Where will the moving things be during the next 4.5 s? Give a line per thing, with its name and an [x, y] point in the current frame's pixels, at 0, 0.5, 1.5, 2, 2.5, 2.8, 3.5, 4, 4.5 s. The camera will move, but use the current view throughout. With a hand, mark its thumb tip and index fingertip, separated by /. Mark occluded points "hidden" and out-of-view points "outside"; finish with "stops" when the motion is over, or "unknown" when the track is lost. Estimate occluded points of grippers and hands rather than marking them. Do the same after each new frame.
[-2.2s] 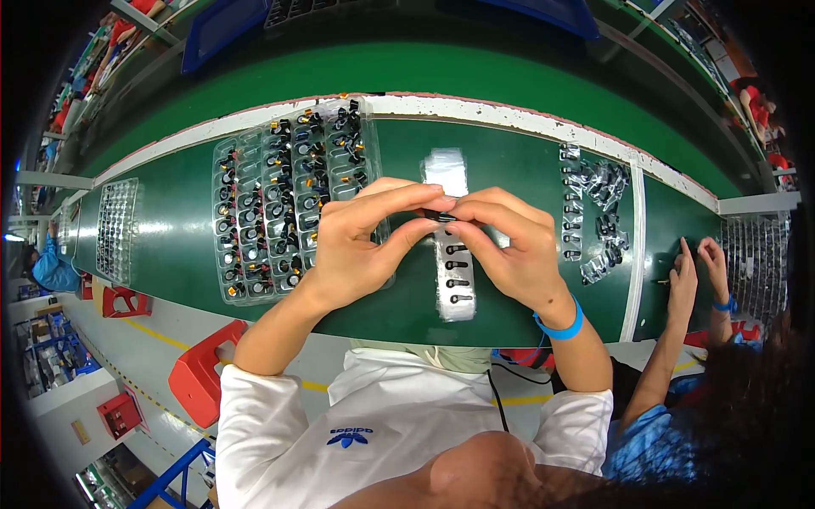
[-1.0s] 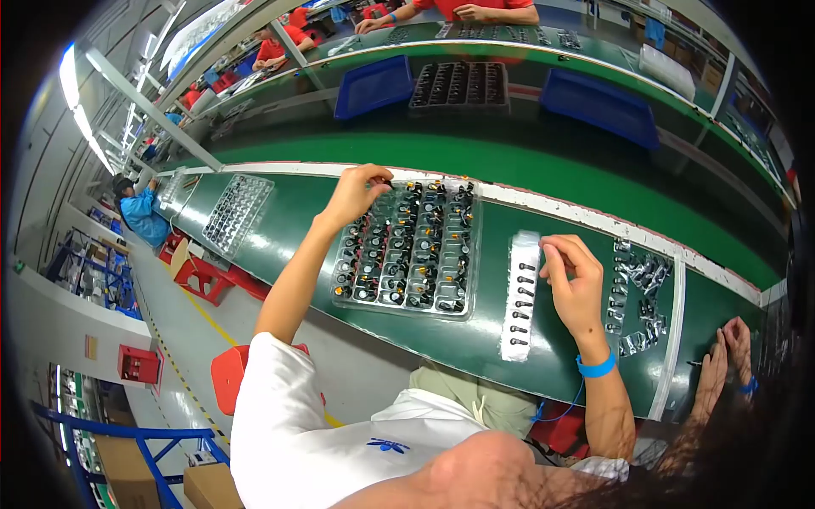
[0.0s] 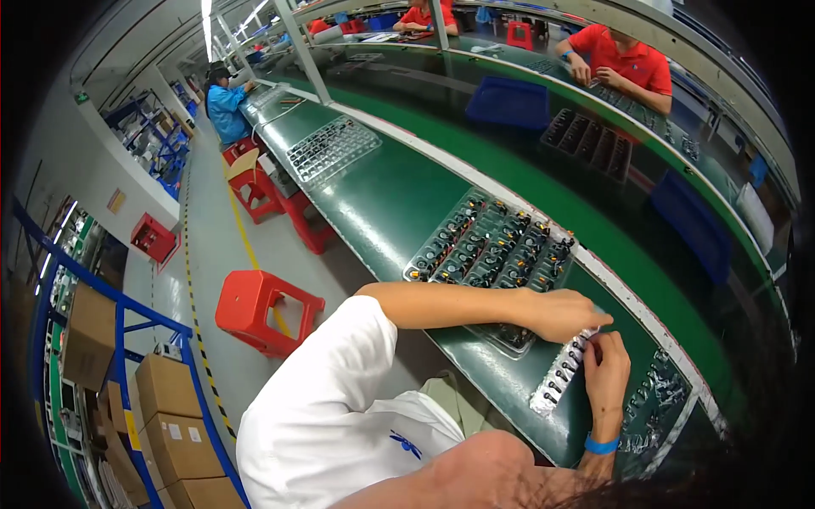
black earbud cover: [582, 338] [618, 318] [634, 323] [608, 313] [608, 312] [605, 318] [592, 318] [509, 212] hidden
black earbud body with orange tab: hidden [476, 229] [581, 300] [575, 315] [578, 320] [574, 325] [571, 320] [500, 209] hidden
left hand: [574, 330]/[601, 318] [468, 227]/[480, 220] [568, 301]/[590, 274] [563, 319]/[584, 293] [571, 328]/[585, 307] [564, 328]/[580, 316] [563, 323]/[578, 311] [495, 212]/[497, 206] [552, 297]/[582, 278]
right hand: [593, 346]/[594, 340] [606, 329]/[610, 321] [605, 324]/[608, 311] [582, 335]/[586, 322] [581, 338]/[586, 327] [576, 341]/[580, 330] [572, 338]/[571, 329] [602, 332]/[600, 324] [579, 350]/[580, 350]

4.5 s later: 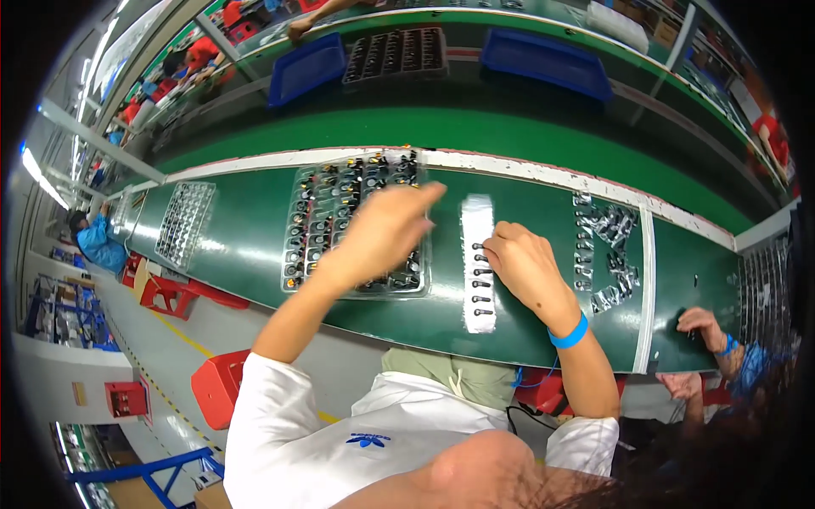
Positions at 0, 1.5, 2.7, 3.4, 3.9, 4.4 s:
black earbud cover: [480, 246] [473, 216] [464, 230] [463, 239] [461, 236] [321, 184]
black earbud body with orange tab: hidden [454, 210] [460, 228] [457, 236] [457, 234] [321, 184]
left hand: [424, 225]/[440, 189] [445, 221]/[447, 196] [458, 246]/[459, 220] [452, 250]/[454, 230] [455, 244]/[456, 226] [318, 186]/[314, 177]
right hand: [490, 253]/[492, 252] [486, 227]/[479, 215] [478, 245]/[472, 235] [473, 249]/[470, 234] [468, 249]/[467, 238] [502, 219]/[499, 210]

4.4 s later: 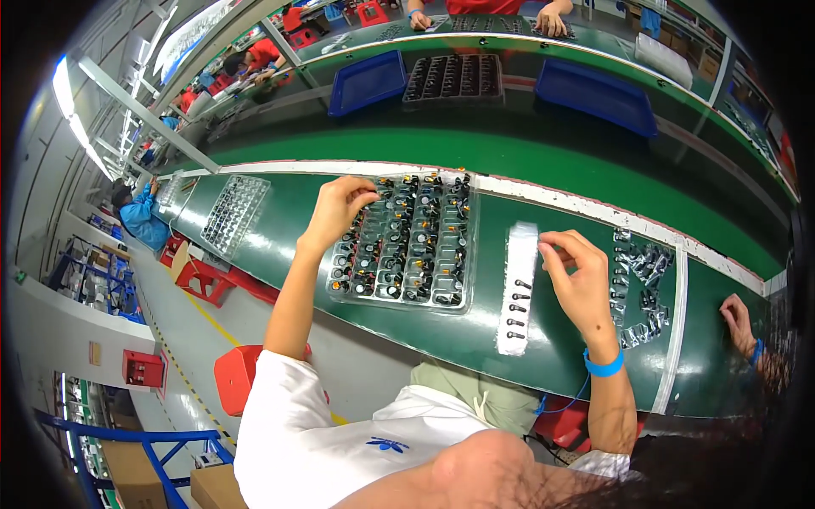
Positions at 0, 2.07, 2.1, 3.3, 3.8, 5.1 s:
black earbud cover: [522, 284] [522, 284] [522, 284] [524, 284] [533, 262] [527, 242]
left hand: [375, 196]/[372, 187] [387, 202]/[390, 193] [386, 202]/[390, 193] [496, 287]/[528, 253] [461, 253]/[478, 222] [436, 223]/[440, 205]
right hand: [546, 247]/[544, 238] [541, 258]/[541, 253] [541, 258]/[541, 253] [540, 288]/[543, 287] [544, 270]/[540, 265] [539, 253]/[534, 241]

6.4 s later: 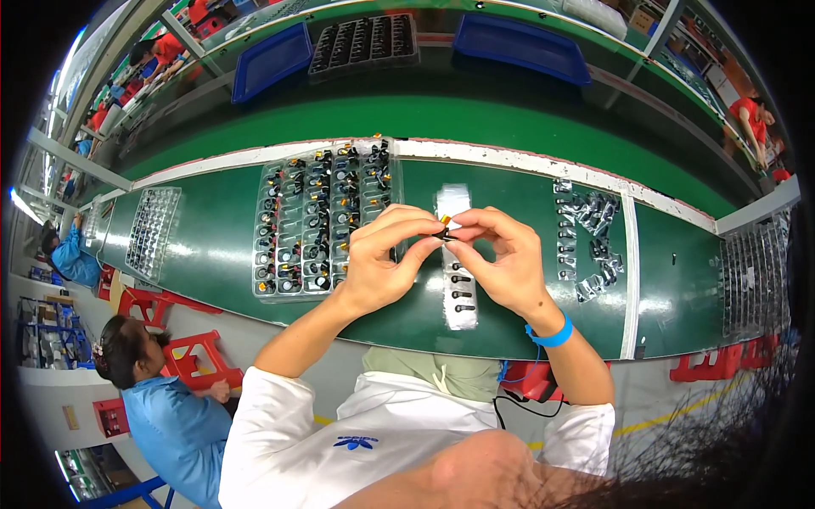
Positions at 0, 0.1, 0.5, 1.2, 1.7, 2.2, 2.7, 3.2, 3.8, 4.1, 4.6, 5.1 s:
black earbud cover: [444, 237] [446, 235] [313, 174] hidden hidden hidden hidden hidden hidden hidden hidden hidden
black earbud body with orange tab: [442, 232] [444, 231] [313, 174] hidden hidden hidden hidden hidden hidden hidden hidden hidden
black earbud cover: [458, 266] [458, 266] [458, 266] [458, 266] [462, 268] [473, 249] [460, 223] [447, 230] [441, 233] [447, 236] [444, 230] [287, 205]
black earbud body with orange tab: hidden hidden hidden hidden hidden hidden [301, 212] [431, 220] [440, 229] [444, 232] [445, 228] [289, 203]
left hand: [435, 243]/[438, 228] [435, 240]/[439, 226] [311, 183]/[306, 169] [296, 198]/[297, 187] [445, 263]/[478, 229] [345, 237]/[361, 212] [304, 226]/[302, 201] [428, 232]/[425, 191] [436, 242]/[436, 209] [436, 245]/[439, 218] [433, 237]/[440, 218] [293, 210]/[289, 189]
right hand: [452, 248]/[452, 218] [450, 247]/[451, 219] [470, 228]/[471, 193] [475, 258]/[473, 251] [482, 270]/[481, 265] [485, 250]/[484, 244] [475, 224]/[472, 214] [463, 235]/[458, 222] [457, 243]/[453, 232] [454, 247]/[453, 225] [456, 247]/[455, 226] [472, 230]/[469, 219]

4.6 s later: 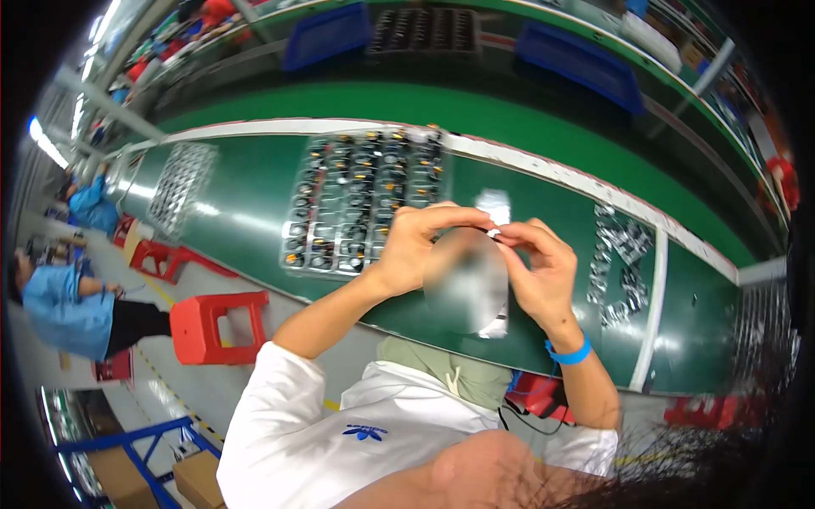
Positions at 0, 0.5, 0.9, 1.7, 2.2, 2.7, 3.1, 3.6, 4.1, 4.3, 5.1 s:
black earbud cover: [490, 233] [328, 181] hidden hidden hidden hidden hidden hidden hidden hidden hidden
black earbud body with orange tab: [486, 230] [327, 181] [331, 180] hidden hidden hidden hidden hidden hidden hidden hidden
black earbud cover: [494, 288] [494, 288] [494, 288] [490, 303] [497, 238] [497, 230] [512, 232] [501, 232] [494, 233] [491, 232] [487, 231]
black earbud body with orange tab: hidden hidden hidden hidden hidden hidden [325, 212] [483, 220] [482, 225] [481, 227] [486, 234]
left hand: [474, 237]/[484, 220] [331, 189]/[329, 167] [326, 188]/[328, 171] [495, 284]/[512, 246] [322, 247]/[327, 224] [319, 249]/[328, 218] [325, 222]/[339, 182] [473, 221]/[494, 182] [479, 242]/[487, 198] [479, 250]/[486, 214] [478, 249]/[486, 227]
right hand: [494, 250]/[496, 230] [512, 237]/[511, 225] [502, 274]/[503, 268] [514, 285]/[519, 279] [517, 242]/[518, 234] [506, 234]/[508, 222] [521, 231]/[520, 220] [505, 235]/[502, 222] [500, 244]/[498, 231] [501, 246]/[499, 233] [498, 251]/[499, 238]

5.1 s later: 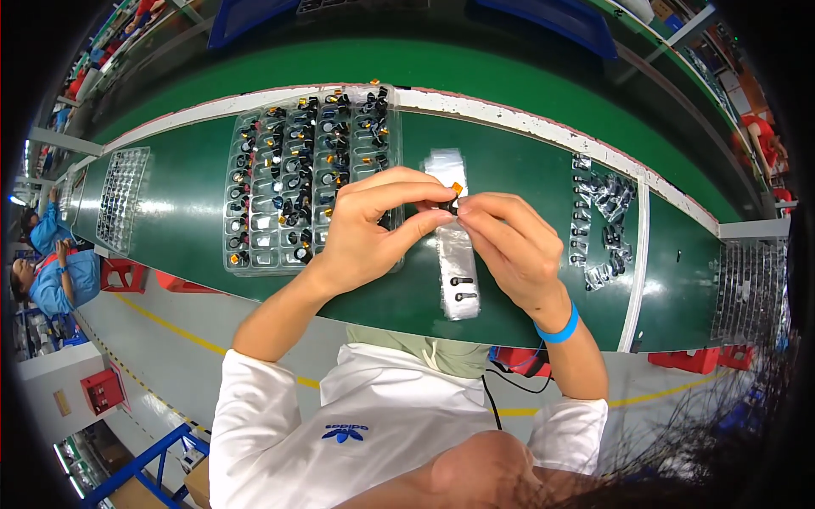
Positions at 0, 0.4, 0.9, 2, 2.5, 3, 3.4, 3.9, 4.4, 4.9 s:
black earbud cover: [452, 207] [453, 216] [451, 209] [448, 223] [443, 212] [293, 175] [263, 188] [277, 178] hidden hidden
black earbud body with orange tab: [450, 202] [450, 210] [446, 202] [447, 218] [438, 210] [293, 175] [263, 188] [277, 178] hidden hidden
left hand: [441, 220]/[450, 195] [442, 222]/[449, 204] [437, 215]/[445, 193] [438, 223]/[446, 207] [436, 226]/[444, 195] [287, 192]/[289, 169] [264, 195]/[266, 178] [279, 196]/[280, 180] [294, 196]/[302, 162] [445, 238]/[465, 215]
right hand: [466, 221]/[467, 207] [459, 225]/[461, 210] [460, 220]/[463, 206] [451, 235]/[455, 225] [462, 215]/[446, 225] [478, 198]/[457, 210] [474, 196]/[455, 209] [476, 202]/[458, 212] [470, 256]/[465, 244] [456, 265]/[460, 261]

